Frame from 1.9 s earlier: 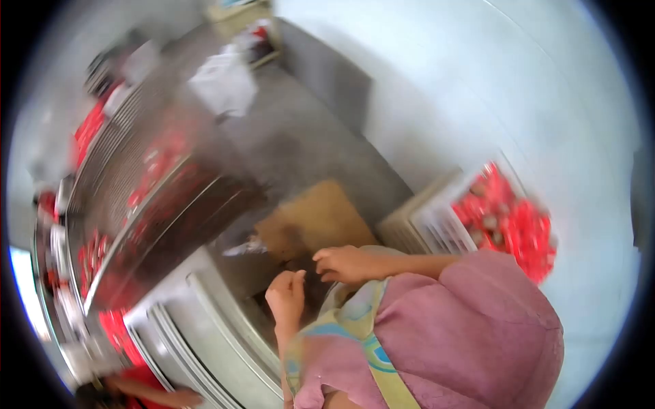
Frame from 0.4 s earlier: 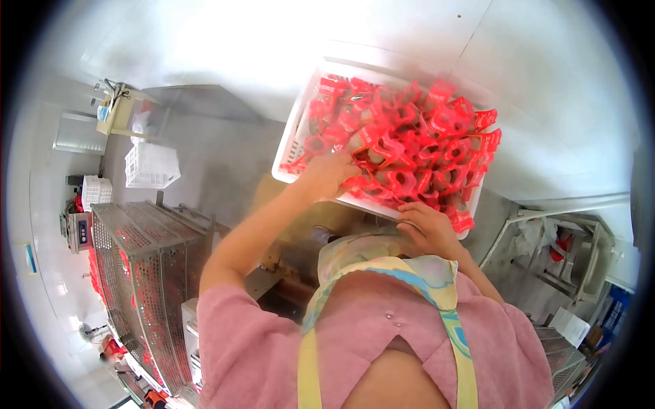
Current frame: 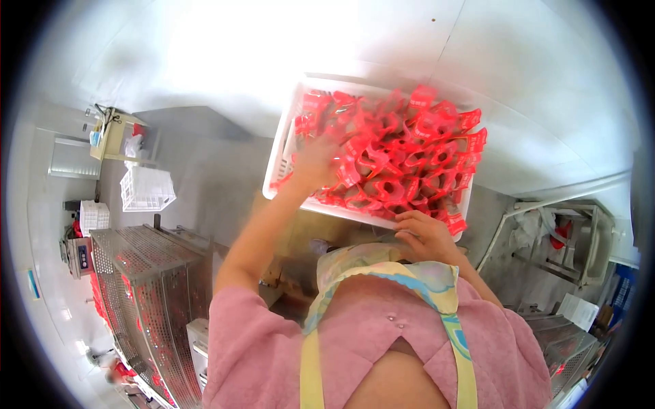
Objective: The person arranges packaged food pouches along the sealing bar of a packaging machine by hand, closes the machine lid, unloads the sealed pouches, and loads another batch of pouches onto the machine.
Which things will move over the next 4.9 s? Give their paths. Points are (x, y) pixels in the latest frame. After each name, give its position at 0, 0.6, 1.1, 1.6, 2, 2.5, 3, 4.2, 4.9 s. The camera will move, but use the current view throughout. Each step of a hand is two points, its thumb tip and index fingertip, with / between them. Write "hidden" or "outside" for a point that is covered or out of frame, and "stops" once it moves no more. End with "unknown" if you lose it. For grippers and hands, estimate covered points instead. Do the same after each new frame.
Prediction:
red and clear food pouch: hidden hidden hidden hidden hidden hidden hidden (260, 402) (289, 403)
left hand: (339, 163)/(339, 153) (323, 167)/(319, 164) (291, 204)/(286, 204) (274, 236)/(266, 235) (230, 263)/(223, 262) (210, 283)/(203, 283) (198, 296)/(192, 297) (258, 398)/(254, 399) (286, 407)/outside
right hand: (401, 236)/(400, 230) (369, 200)/(369, 152) (352, 175)/(338, 152) (354, 156)/(364, 122) (356, 145)/(357, 118) (352, 146)/(355, 143) (232, 133)/(235, 128) (226, 381)/(224, 380) (219, 397)/(221, 394)

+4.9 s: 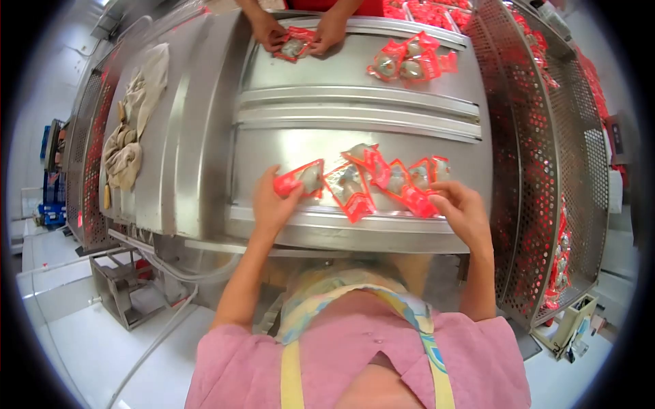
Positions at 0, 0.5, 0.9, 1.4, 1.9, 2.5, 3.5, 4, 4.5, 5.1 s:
red and clear food pouch: (301, 180) (310, 179) (299, 181) (273, 181) (271, 189) (265, 191) stops
red and clear food pouch: (350, 190) (350, 190) (350, 190) (350, 190) (350, 190) (342, 187) (328, 193) (312, 177) (311, 195) (301, 194)
left hand: (298, 187)/(280, 169) (293, 182)/(287, 185) (273, 193)/(273, 195) (243, 194)/(239, 191) (243, 191)/(241, 189) (239, 217)/(247, 212) (318, 205)/(315, 206) (286, 188)/(290, 174) (283, 197)/(283, 183) (320, 196)/(317, 186)
right hand: (429, 197)/(428, 189) (300, 189)/(291, 199) (285, 194)/(289, 201) (275, 198)/(289, 199) (272, 199)/(282, 199) (326, 197)/(336, 189) (326, 195)/(328, 207) (316, 190)/(330, 194) (318, 201)/(326, 203) (378, 201)/(379, 191)

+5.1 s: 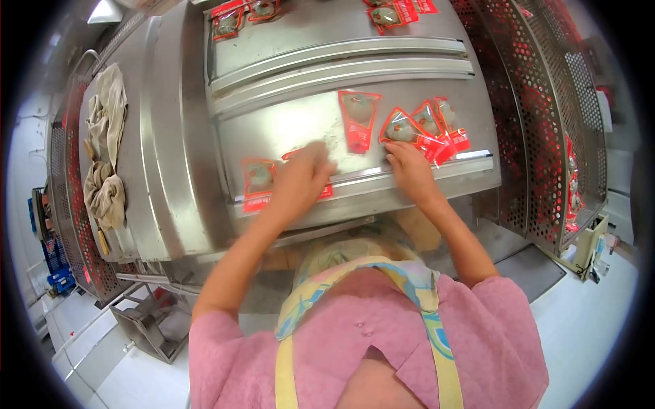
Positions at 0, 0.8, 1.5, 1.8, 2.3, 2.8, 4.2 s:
red and clear food pouch: (358, 119) (368, 132) (354, 145) (354, 148) (360, 160) (365, 161) (352, 165)
left hand: (331, 166)/(323, 156) (360, 151)/(356, 138) (332, 157)/(331, 140) (337, 169)/(333, 143) (342, 164)/(336, 157) (377, 189)/(374, 170) (391, 154)/(381, 135)
right hand: (391, 156)/(388, 145) (375, 139)/(380, 144) (372, 161)/(381, 160) (374, 164)/(384, 162) (382, 165)/(388, 164) (448, 165)/(453, 143) (417, 148)/(423, 146)

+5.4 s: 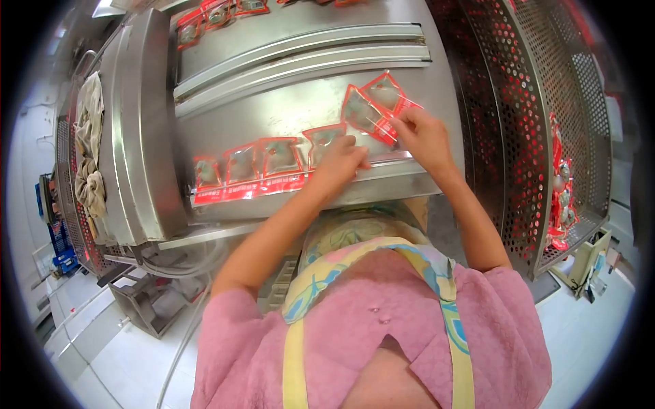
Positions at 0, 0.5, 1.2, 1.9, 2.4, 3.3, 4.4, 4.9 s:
red and clear food pouch: (367, 115) (369, 109) (385, 146) (389, 140) (380, 131) (386, 138) (378, 143) (378, 143)
red and clear food pouch: (391, 96) (391, 96) (391, 96) (391, 96) (391, 96) (391, 96) (411, 109) (423, 121)
left hand: (362, 147)/(360, 144) (374, 120)/(378, 122) (371, 143)/(368, 147) (384, 144)/(382, 148) (364, 149)/(358, 120) (362, 141)/(359, 127) (417, 116)/(418, 127) (421, 137)/(415, 127)
right hand: (394, 122)/(400, 119) (396, 119)/(400, 116) (407, 137)/(406, 148) (402, 143)/(403, 150) (398, 139)/(404, 141) (404, 149)/(414, 149) (424, 116)/(433, 127) (438, 133)/(440, 136)

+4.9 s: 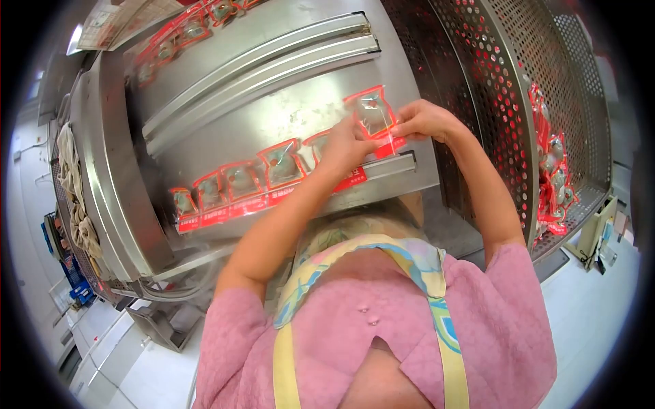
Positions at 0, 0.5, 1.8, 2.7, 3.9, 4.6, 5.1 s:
red and clear food pouch: (375, 120) (377, 128) (381, 138) stops
left hand: (371, 139)/(364, 129) (358, 147)/(349, 130) (378, 178)/(386, 167) (384, 184)/(396, 173) (292, 203)/(290, 198) (273, 262)/(266, 260) (233, 291)/(231, 290)
right hand: (392, 131)/(396, 133) (400, 144)/(408, 141) (397, 138)/(402, 136) (400, 139)/(403, 137) (340, 198)/(334, 189) (274, 223)/(270, 214) (249, 282)/(257, 276)

